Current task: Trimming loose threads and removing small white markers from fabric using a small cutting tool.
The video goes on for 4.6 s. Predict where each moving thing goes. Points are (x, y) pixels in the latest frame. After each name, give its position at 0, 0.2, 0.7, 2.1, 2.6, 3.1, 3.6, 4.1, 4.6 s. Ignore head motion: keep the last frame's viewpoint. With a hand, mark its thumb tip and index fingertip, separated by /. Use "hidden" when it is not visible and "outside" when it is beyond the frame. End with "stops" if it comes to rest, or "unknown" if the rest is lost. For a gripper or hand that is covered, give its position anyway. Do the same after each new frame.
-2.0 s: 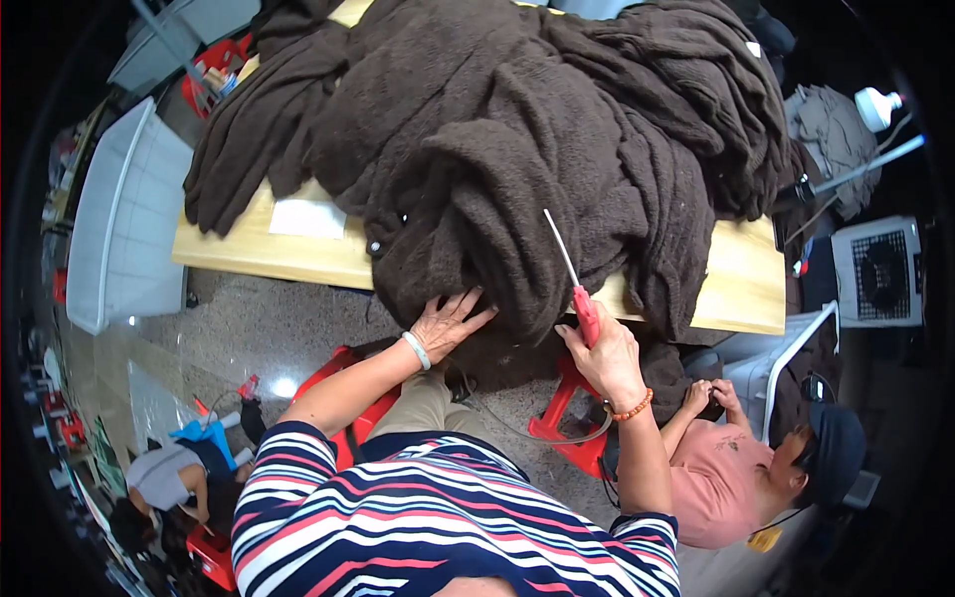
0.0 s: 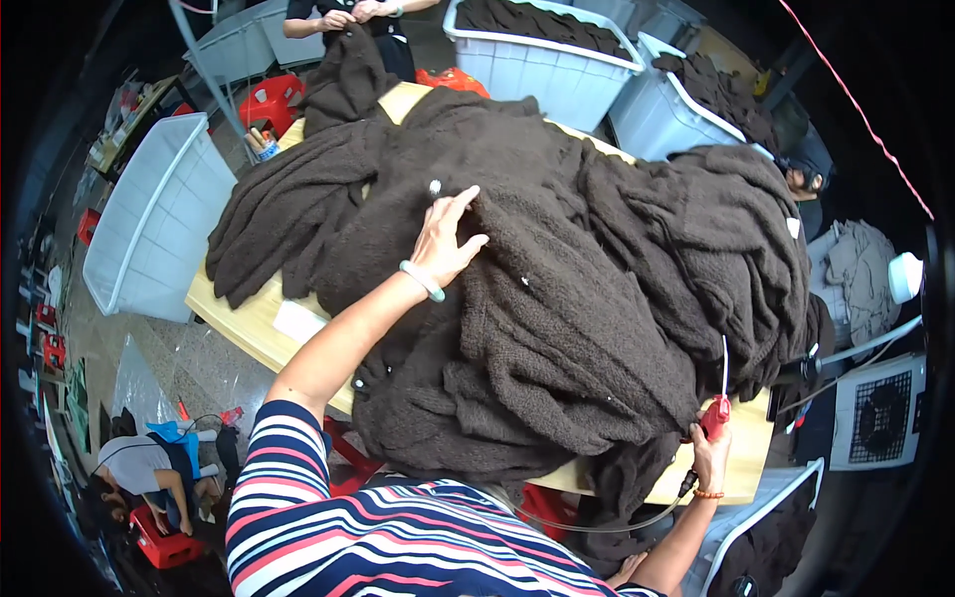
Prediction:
red-handled cutting tool: (721, 403) (708, 413) (589, 357) (628, 426) (689, 357) (700, 343) (634, 389) (587, 361) (647, 349)
brown knit cardigan: (567, 328) (573, 343) (564, 348) (602, 383) (601, 390) (553, 331) (543, 334) (545, 317) (550, 336)
left hand: (480, 237)/(467, 191) (532, 271)/(545, 234) (537, 285)/(550, 261) (448, 319)/(453, 281) (527, 524)/(584, 494) (483, 183)/(469, 176) (511, 233)/(495, 227) (512, 229)/(494, 219) (563, 273)/(567, 251)
right hand: (693, 423)/(701, 411) (691, 430)/(696, 422) (595, 394)/(609, 386) (586, 441)/(604, 435) (661, 380)/(673, 362) (657, 388)/(671, 366) (579, 409)/(631, 395) (576, 389)/(587, 371) (621, 372)/(623, 367)

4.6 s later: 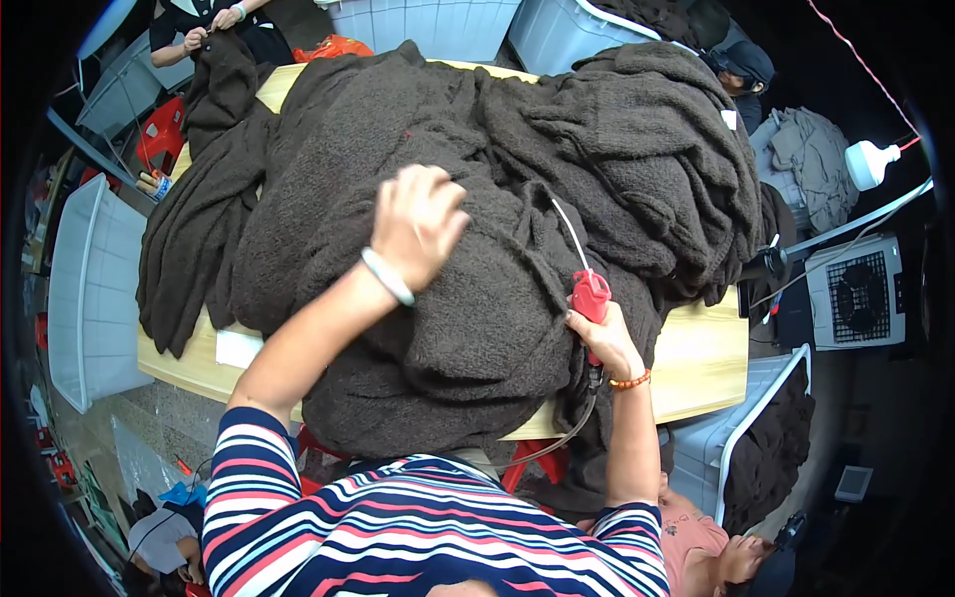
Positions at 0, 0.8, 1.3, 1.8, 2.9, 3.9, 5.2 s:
red-handled cutting tool: (588, 281) (546, 309) (585, 351) (579, 387) (581, 432) hidden (624, 435)
brown knit cardigan: (477, 291) (459, 296) (460, 288) (461, 289) (479, 276) (589, 341) (645, 170)
left hand: (466, 224)/(463, 199) (517, 320)/(543, 277) (507, 320)/(544, 276) (505, 332)/(543, 293) (515, 375)/(545, 340) (632, 497)/(667, 449) (595, 344)/(579, 316)
right hand: (565, 312)/(566, 305) (554, 339)/(569, 335) (586, 377)/(601, 374) (580, 413)/(595, 405) (573, 458)/(587, 457) (679, 426)/(697, 384) (611, 451)/(622, 431)

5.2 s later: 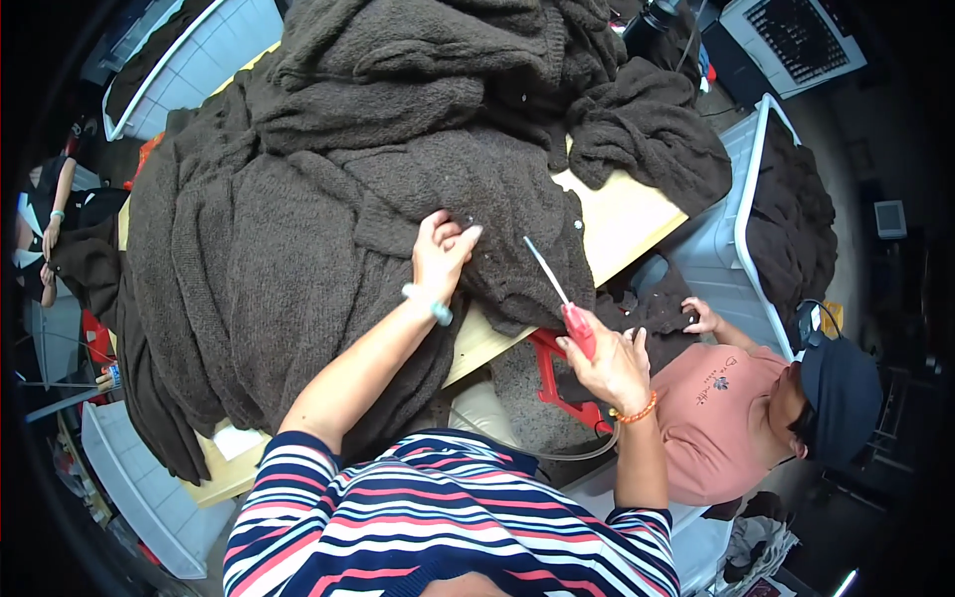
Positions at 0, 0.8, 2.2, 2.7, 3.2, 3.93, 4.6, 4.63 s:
red-handled cutting tool: (570, 310) (538, 335) (615, 339) (539, 321) (556, 322) (547, 304) (489, 290) (478, 300)
brown knit cardigan: (448, 201) (453, 199) (367, 188) (328, 247) (320, 237) (345, 210) (322, 224) (320, 227)
left hand: (475, 231)/(448, 211) (462, 228)/(453, 237) (107, 297)/(112, 237) (172, 390)/(165, 388) (348, 237)/(350, 214) (454, 195)/(454, 177) (410, 200)/(412, 191) (409, 201)/(411, 191)
right hand: (560, 340)/(569, 305) (542, 364)/(552, 349) (595, 362)/(603, 350) (531, 351)/(536, 334) (547, 351)/(552, 334) (543, 333)/(550, 318) (506, 320)/(516, 314) (498, 329)/(508, 322)

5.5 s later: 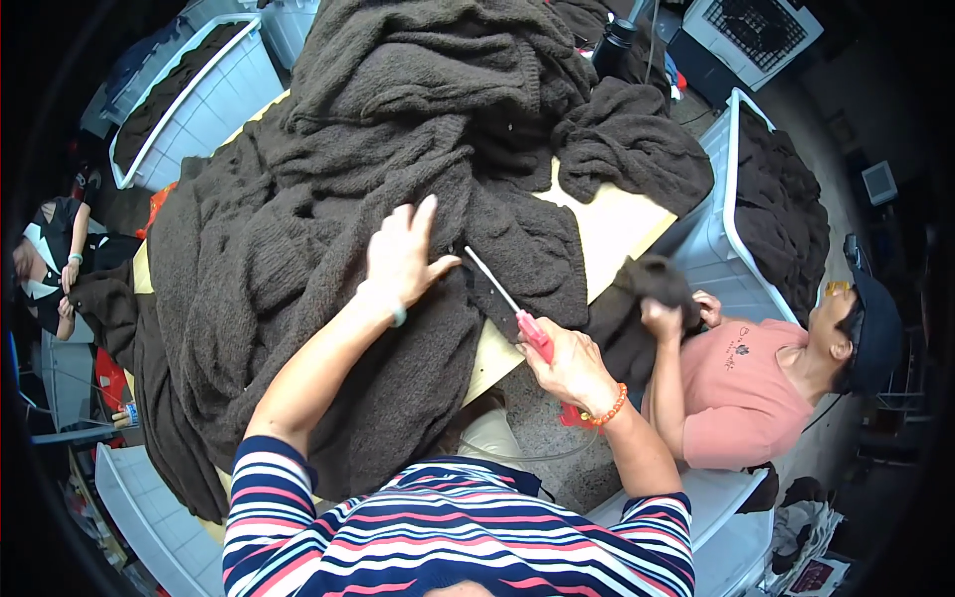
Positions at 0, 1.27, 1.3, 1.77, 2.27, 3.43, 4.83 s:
red-handled cutting tool: (524, 318) (467, 365) (462, 372) (446, 374) (444, 400) hidden (577, 234)
brown knit cardigan: (343, 246) (330, 268) (329, 269) (324, 274) (335, 285) (397, 138) (419, 78)
brown knit cardigan: (530, 254) (530, 254) (530, 254) (530, 254) (530, 254) (530, 254) (305, 266)
left hand: (448, 258)/(427, 203) (396, 261)/(400, 253) (394, 263)/(399, 255) (383, 280)/(390, 271) (233, 393)/(232, 367) (104, 364)/(85, 305) (198, 379)/(190, 336)
right hand: (525, 347)/(532, 336) (485, 386)/(492, 377) (484, 386)/(491, 375) (465, 402)/(470, 386) (460, 423)/(467, 408) (563, 194)/(573, 161) (566, 263)/(573, 269)

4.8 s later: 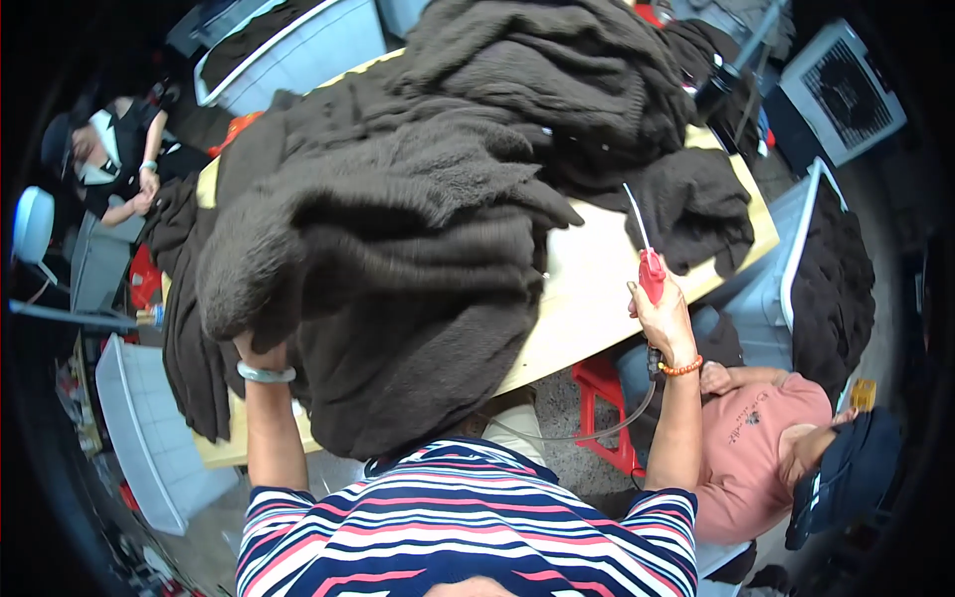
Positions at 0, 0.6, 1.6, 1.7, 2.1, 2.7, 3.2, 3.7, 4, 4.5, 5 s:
red-handled cutting tool: (649, 260) (575, 293) (469, 345) (495, 299) (447, 346) (504, 284) (497, 310) (496, 280) (527, 270) (509, 309) (389, 264)
brown knit cardigan: (388, 216) (371, 273) (402, 262) (396, 260) (398, 264) (396, 259) (420, 254) (418, 249) (420, 259) (359, 278) (266, 283)
left hand: (245, 296)/(250, 253) (235, 311)/(212, 286) (377, 268)/(389, 256) (373, 274)/(384, 262) (351, 285)/(362, 272) (329, 255)/(321, 224) (408, 227)/(407, 223) (386, 218)/(387, 215) (457, 202)/(439, 185) (422, 333)/(403, 290) (137, 252)/(144, 222)
right hand: (633, 284)/(637, 291) (567, 325)/(574, 296) (487, 373)/(486, 340) (505, 336)/(510, 307) (474, 371)/(476, 340) (507, 319)/(508, 284) (510, 338)/(513, 311) (506, 315)/(513, 296) (531, 308)/(536, 285) (499, 345)/(494, 319) (387, 312)/(361, 254)

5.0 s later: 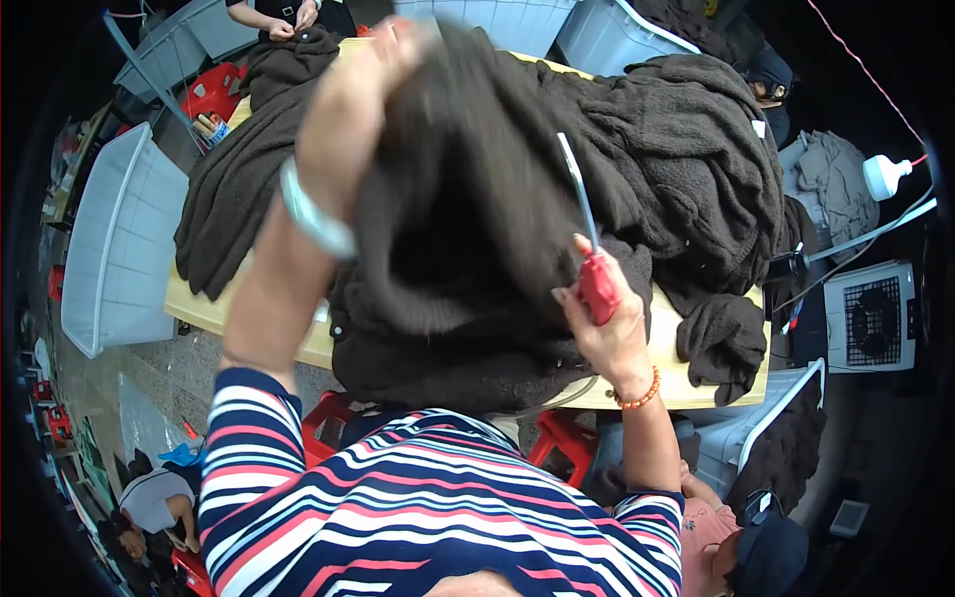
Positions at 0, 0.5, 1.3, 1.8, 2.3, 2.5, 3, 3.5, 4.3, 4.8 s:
red-handled cutting tool: (594, 261) (616, 314) (611, 227) (596, 288) (583, 302) (530, 266) (529, 256) (509, 245) (465, 241) (578, 275)
brown knit cardigan: (492, 201) (504, 202) (504, 174) (499, 166) (505, 164) (501, 160) (510, 164) (500, 164) (495, 169) (508, 164)
left hand: (386, 54)/(408, 37) (391, 223)/(349, 192) (406, 207)/(415, 199) (372, 155)/(411, 148) (456, 190)/(432, 157) (451, 195)/(438, 164) (454, 151)/(413, 142) (413, 172)/(417, 159) (393, 180)/(396, 167) (484, 219)/(483, 217)
right hand: (559, 294)/(576, 238) (594, 338)/(601, 306) (607, 254)/(598, 227) (596, 317)/(595, 285) (579, 330)/(586, 310) (539, 300)/(548, 279) (531, 288)/(537, 264) (519, 276)/(526, 255) (482, 271)/(493, 255) (572, 305)/(576, 287)

